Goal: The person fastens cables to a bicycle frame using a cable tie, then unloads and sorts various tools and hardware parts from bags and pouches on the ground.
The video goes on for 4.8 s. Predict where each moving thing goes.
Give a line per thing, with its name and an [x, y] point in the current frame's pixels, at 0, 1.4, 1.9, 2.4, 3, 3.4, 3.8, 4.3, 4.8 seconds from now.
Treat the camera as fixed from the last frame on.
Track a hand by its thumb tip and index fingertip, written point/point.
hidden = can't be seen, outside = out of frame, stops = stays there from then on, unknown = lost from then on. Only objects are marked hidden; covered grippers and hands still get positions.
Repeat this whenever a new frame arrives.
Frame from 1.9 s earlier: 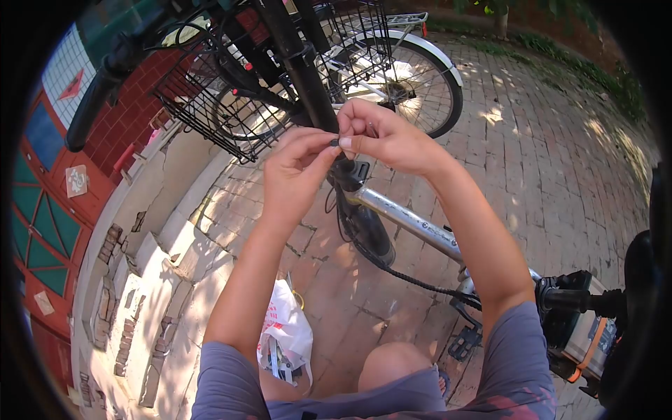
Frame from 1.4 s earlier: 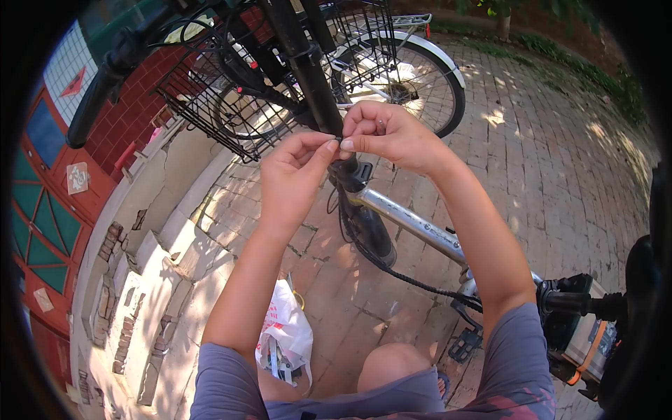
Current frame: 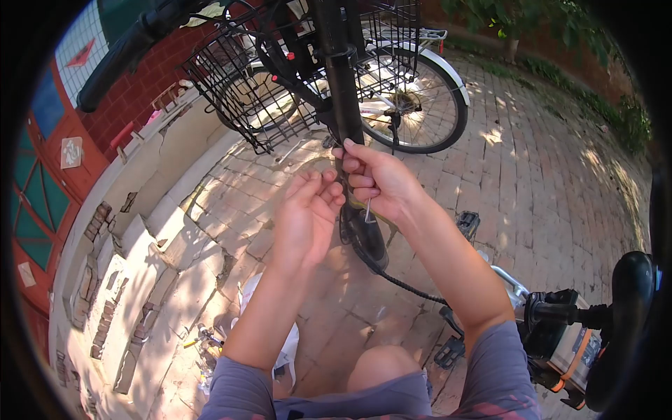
black cable tie: [338, 150] [390, 131] [371, 161] [367, 150] [356, 143] [353, 162] [358, 147] [343, 154] [358, 129]
silver hex key: [369, 208] [391, 183] [362, 201] [382, 203] [375, 185] [362, 203] [367, 190] [373, 175] [378, 163]
left hand: [313, 173]/[315, 173] [361, 141]/[335, 125] [359, 145]/[341, 129] [342, 143]/[324, 137] [355, 151]/[348, 169] [339, 142]/[341, 145] [357, 138]/[356, 125] [354, 147]/[349, 135] [342, 146]/[338, 136]
right hand: [350, 141]/[338, 153] [376, 121]/[393, 132] [362, 138]/[369, 156] [379, 140]/[373, 155] [357, 124]/[348, 139] [359, 141]/[352, 159] [372, 125]/[366, 133] [363, 130]/[367, 140] [374, 109]/[381, 117]

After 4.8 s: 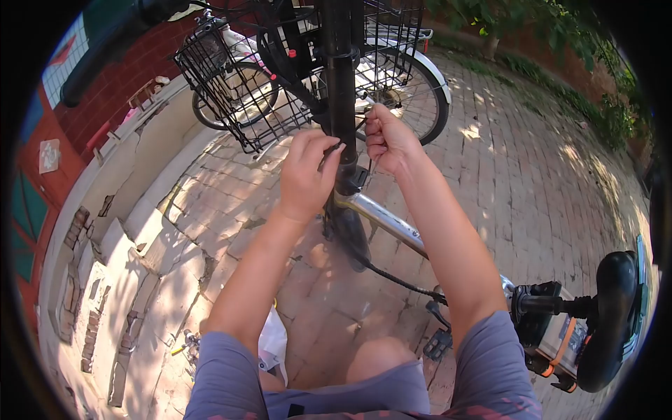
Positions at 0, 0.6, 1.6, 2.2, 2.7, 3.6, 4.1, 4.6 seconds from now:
black cable tie: [352, 132] [359, 130] [367, 116] [350, 148] [361, 112] [357, 141] [349, 146] [353, 145]
silver hex key: [370, 166] hidden [388, 164] [345, 198] [367, 186] [377, 191] [369, 188] hidden
left hand: [337, 150]/[334, 140] [283, 162]/[280, 159] [297, 171]/[300, 160] [321, 178]/[323, 164] [320, 146]/[325, 129] [332, 162]/[325, 150] [321, 168]/[313, 158] [322, 171]/[310, 162]
right hand: [367, 111]/[374, 119] [374, 127]/[369, 134] [388, 119]/[373, 113] [360, 144]/[353, 137] [363, 123]/[360, 130] [365, 144]/[361, 149] [356, 143]/[356, 146] [352, 148]/[358, 145]

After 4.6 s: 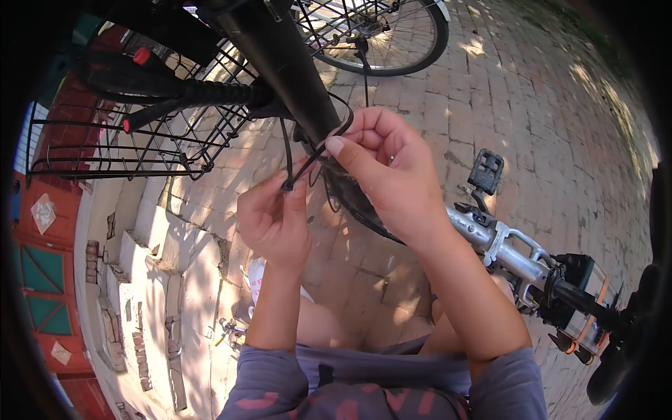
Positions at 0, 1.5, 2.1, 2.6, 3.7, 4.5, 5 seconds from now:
black cable tie: [334, 134] [337, 114] [331, 115] [339, 112] [332, 104] [328, 108] [303, 156]
silver hex key: hidden [367, 199] [364, 204] [366, 206] [354, 202] [353, 204] hidden
left hand: [295, 187]/[275, 179] [319, 161]/[306, 147] [317, 167]/[304, 146] [321, 164]/[305, 146] [315, 167]/[296, 148] [321, 157]/[303, 136] [311, 178]/[295, 147]
right hand: [332, 144]/[341, 134] [359, 126]/[359, 137] [358, 124]/[355, 137] [358, 124]/[356, 134] [341, 111]/[352, 124] [329, 126]/[343, 129] [309, 152]/[315, 182]

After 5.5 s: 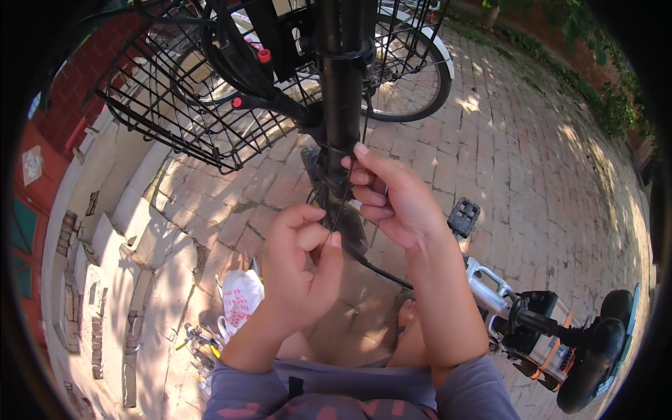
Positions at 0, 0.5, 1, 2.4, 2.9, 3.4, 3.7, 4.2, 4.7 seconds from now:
black cable tie: [348, 184] [338, 176] [351, 179] [375, 190] [368, 190] [359, 199] [367, 187] [357, 173] [359, 178]
left hand: [333, 238]/[323, 223] [322, 216]/[311, 237] [358, 238]/[340, 258] [326, 202]/[319, 193] [319, 179]/[314, 172] [326, 151]/[331, 140] [296, 144]/[298, 146] [363, 204]/[349, 225] [371, 211]/[355, 230]
right hand: [361, 144]/[349, 165] [349, 147]/[336, 169] [354, 139]/[334, 156] [367, 182]/[354, 205] [365, 172]/[344, 195] [352, 165]/[340, 186] [370, 169]/[353, 189] [355, 144]/[339, 164] [355, 138]/[333, 158]

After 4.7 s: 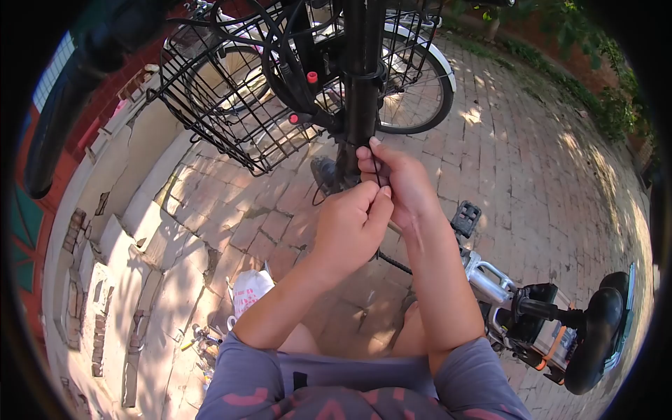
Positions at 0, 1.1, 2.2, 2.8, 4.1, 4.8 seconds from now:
black cable tie: [376, 171] [373, 170] [395, 191] stops
black wrapped cable bundle: [393, 262] [393, 262] [393, 262] [393, 262] [414, 251] [425, 258]
left hand: [388, 193]/[374, 211] [375, 186]/[360, 192] [336, 130]/[328, 142] [320, 148]/[315, 140] [403, 237]/[411, 234] [406, 222]/[411, 227]
right hand: [374, 138]/[356, 153] [374, 143]/[361, 155] [372, 158]/[379, 138] [369, 158]/[373, 148] [495, 259]/[492, 263] [417, 344]/[419, 344]

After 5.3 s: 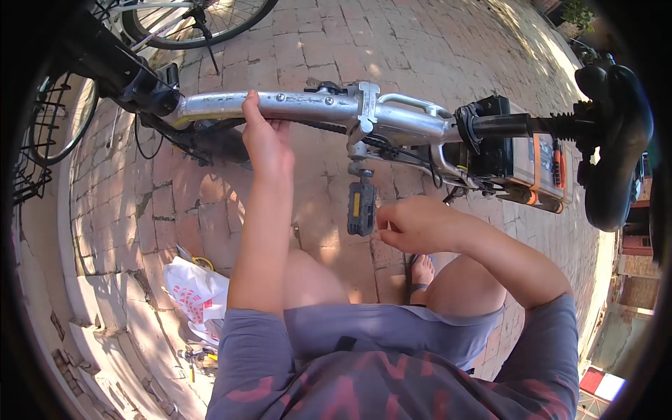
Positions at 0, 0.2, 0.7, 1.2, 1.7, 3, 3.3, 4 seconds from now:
silver folding electric bicycle with black basket: [284, 106] [284, 106] [284, 106] [284, 106] [284, 106] [400, 152] [400, 154] hidden
black wrapped cable bundle: [310, 124] [296, 128] [264, 135] [208, 150] [227, 145] [269, 135] [290, 138] hidden
left hand: [250, 95]/[263, 99] [251, 94]/[264, 101] [248, 103]/[272, 107] [249, 104]/[259, 103] [221, 118]/[252, 110] unknown
right hand: [385, 236]/[390, 232] [320, 246]/[323, 239] [311, 277]/[312, 270] [298, 178]/[300, 176] [250, 121]/[270, 108] [263, 121]/[262, 107] [264, 126]/[259, 110] unknown

